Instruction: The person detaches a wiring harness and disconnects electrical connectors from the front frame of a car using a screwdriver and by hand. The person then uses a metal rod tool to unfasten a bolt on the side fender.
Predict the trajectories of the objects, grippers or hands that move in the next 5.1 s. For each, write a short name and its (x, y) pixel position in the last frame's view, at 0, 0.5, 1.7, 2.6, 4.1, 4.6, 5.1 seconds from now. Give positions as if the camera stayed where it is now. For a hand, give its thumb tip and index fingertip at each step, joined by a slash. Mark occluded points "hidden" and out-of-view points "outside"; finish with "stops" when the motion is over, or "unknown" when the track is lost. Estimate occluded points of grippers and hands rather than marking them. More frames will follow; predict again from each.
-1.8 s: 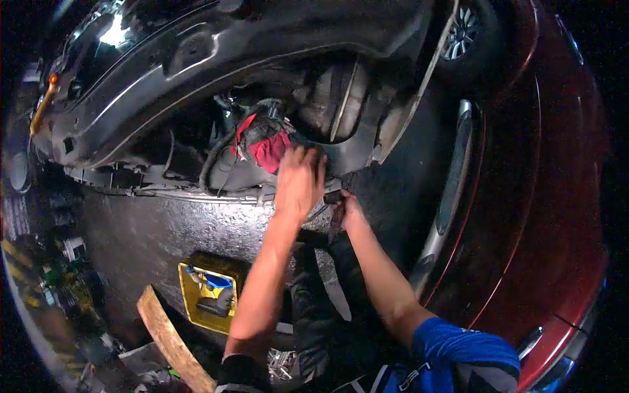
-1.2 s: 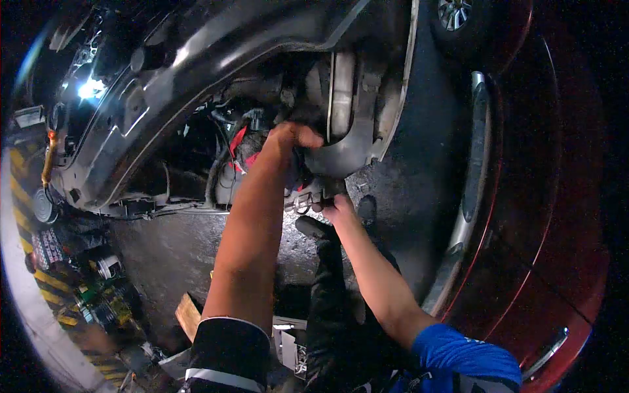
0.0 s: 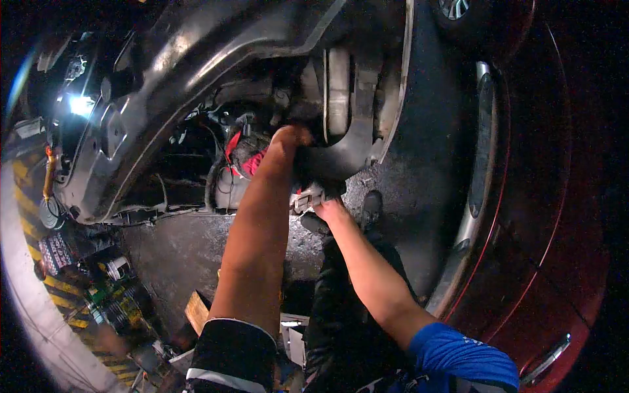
orange-handled screwdriver: hidden (321, 215) (355, 224) (346, 232) (287, 199) (295, 193) (295, 193)
dark-handled pliers: hidden hidden (343, 211) (328, 214) (282, 258) (302, 218) hidden
left hand: (312, 140)/(309, 134) (306, 138)/(306, 129) (300, 141)/(300, 136) (300, 132)/(298, 103) (285, 256)/(284, 248) (307, 216)/(294, 213) (326, 198)/(316, 201)
right hand: (315, 178)/(311, 169) (319, 183)/(313, 185) (343, 218)/(345, 222) (331, 219)/(332, 215) (293, 212)/(276, 198) (327, 183)/(325, 171) (352, 205)/(351, 196)

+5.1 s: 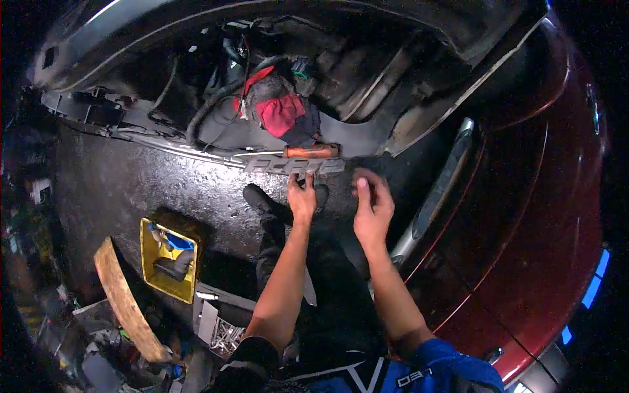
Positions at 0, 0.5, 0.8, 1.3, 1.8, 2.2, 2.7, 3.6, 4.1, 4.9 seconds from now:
black wiring harness: hidden hidden hidden (326, 85) (332, 85) (342, 84) (349, 92) (321, 77) (335, 73) (368, 101)
left hand: (309, 172)/(293, 172) (298, 149)/(302, 144) (294, 140)/(306, 134) (290, 137)/(301, 130) (292, 135)/(301, 128) (295, 159)/(302, 156) (291, 122)/(296, 87) (327, 92)/(316, 86) (343, 101)/(331, 72) (342, 134)/(334, 106)
right hand: (361, 181)/(359, 174) (317, 90)/(311, 93) (296, 88)/(298, 91) (315, 85)/(324, 88) (330, 71)/(339, 71) (360, 79)/(365, 75) (366, 90)/(370, 83) (373, 167)/(371, 156) (336, 160)/(335, 154) (418, 102)/(392, 97)

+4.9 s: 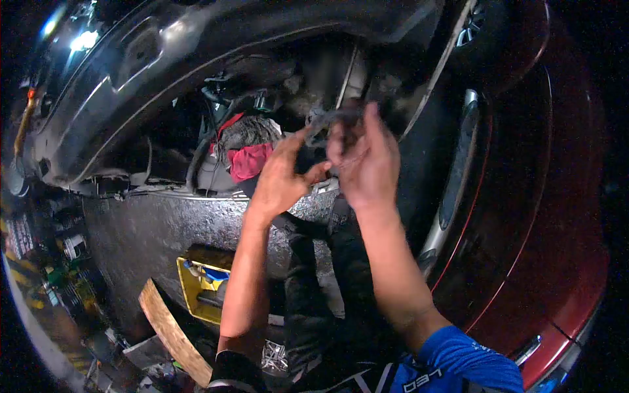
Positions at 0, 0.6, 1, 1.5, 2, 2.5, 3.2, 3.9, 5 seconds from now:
black wiring harness: (329, 119) (336, 144) (375, 116) (349, 171) (343, 153) (339, 105) (313, 81) (302, 81) (337, 77)
left hand: (318, 157)/(304, 131) (321, 147)/(337, 109) (294, 138)/(272, 124) (297, 123)/(280, 117) (287, 114)/(279, 114) (310, 114)/(304, 108) (291, 116)/(284, 82) (280, 103)/(276, 109) (286, 103)/(273, 103)
right hand: (376, 106)/(347, 110) (354, 159)/(348, 157) (370, 160)/(361, 148) (359, 214)/(349, 200) (325, 206)/(314, 189) (316, 129)/(320, 119) (309, 53)/(311, 37) (296, 79)/(302, 76) (329, 94)/(344, 84)

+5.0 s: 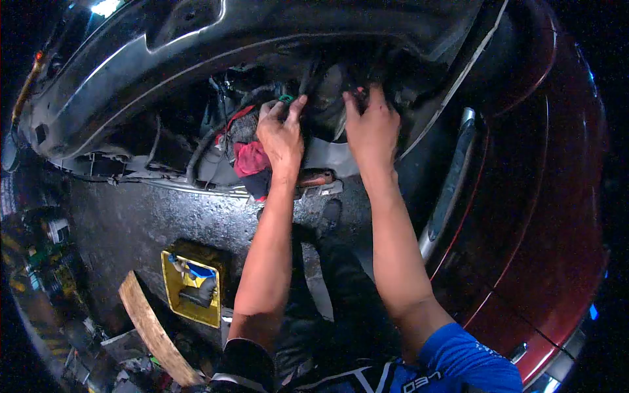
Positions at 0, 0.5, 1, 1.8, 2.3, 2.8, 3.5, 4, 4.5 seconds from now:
orange-handled screwdriver: (302, 182) (302, 182) (302, 182) (302, 182) (311, 189) (320, 195) hidden hidden hidden
red and grey rag: (248, 147) (248, 147) (248, 147) (258, 146) (259, 140) (223, 185) (244, 255) (234, 260) (267, 247)
dark-handled pliers: hidden hidden hidden hidden hidden (208, 190) (218, 258) (211, 262) (244, 250)
black wiring harness: (354, 84) (321, 72) (327, 80) (308, 105) (308, 108) (308, 108) hidden hidden hidden
left hand: (305, 102)/(289, 100) (313, 82)/(289, 83) (304, 105)/(289, 104) (259, 174)/(255, 166) (267, 157)/(265, 130) (220, 208)/(198, 190) (234, 263)/(224, 247) (220, 263)/(211, 256) (252, 249)/(244, 246)
right hand: (348, 98)/(362, 91) (315, 72)/(321, 74) (323, 72)/(328, 71) (320, 82)/(318, 76) (297, 179)/(300, 156) (327, 216)/(335, 195) (275, 111)/(287, 117) (276, 108)/(283, 104) (282, 115)/(286, 100)

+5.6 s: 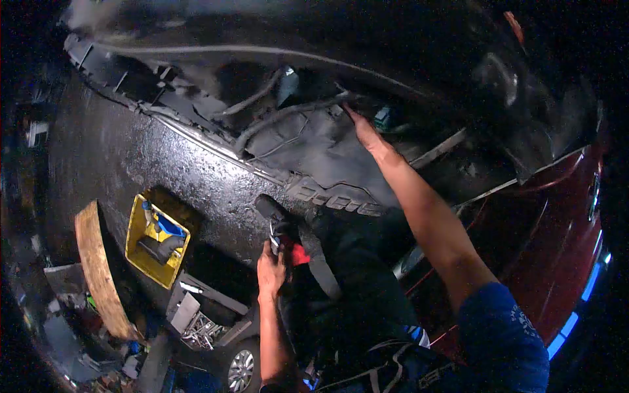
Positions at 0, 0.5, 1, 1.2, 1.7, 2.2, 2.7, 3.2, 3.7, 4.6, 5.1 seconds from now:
red and grey rag: (294, 251) (299, 253) (304, 251) (302, 253) (294, 256) (299, 256) (302, 257) (304, 263) (302, 268) (284, 281) (275, 296)
dark-handled pliers: (274, 242) (281, 238) (284, 240) (282, 241) (275, 246) (280, 245) (284, 244) (284, 247) (282, 253) (266, 258) hidden
left hand: (282, 248)/(271, 241) (288, 248)/(276, 238) (292, 247)/(278, 238) (289, 248)/(275, 239) (280, 252)/(270, 244) (287, 251)/(277, 246) (292, 249)/(281, 241) (291, 251)/(284, 246) (291, 256)/(282, 249) (272, 275)/(264, 258) (266, 285)/(259, 277)
right hand: (344, 103)/(342, 94) (341, 103)/(335, 97) (342, 105)/(334, 102) (344, 104)/(336, 102) (353, 110)/(348, 111) (349, 113)/(342, 120) (353, 110)/(345, 118) (355, 110)/(341, 116) (351, 130)/(342, 130) (345, 130)/(343, 129) (374, 236)/(378, 213)

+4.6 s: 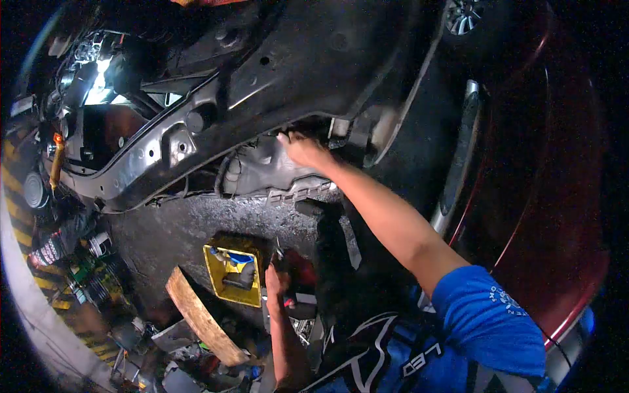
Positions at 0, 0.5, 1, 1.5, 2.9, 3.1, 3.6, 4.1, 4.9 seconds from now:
orange-handled screwdriver: hidden hidden hidden hidden hidden hidden (314, 387) (300, 379) (273, 363)
red and grey rag: (299, 268) (295, 282) (292, 310) (285, 298) (305, 336) (295, 330) (297, 387) (288, 377) (266, 360)
dark-handled pliers: (278, 255) hidden hidden hidden (287, 340) (284, 340) outside (285, 389) (273, 369)
left hand: (285, 266)/(279, 256) (282, 275)/(280, 271) (279, 297)/(293, 304) (274, 289)/(284, 290) (295, 339)/(290, 335) (292, 340)/(282, 337) outside/(296, 390) (287, 384)/(289, 380) (262, 367)/(270, 367)
right hand: (279, 140)/(284, 136) (328, 212)/(323, 193) (370, 163)/(360, 158) (362, 171)/(355, 167) (393, 253)/(391, 249) (387, 250)/(388, 239) (337, 389)/(311, 376) outside/(298, 384) (278, 299)/(281, 280)

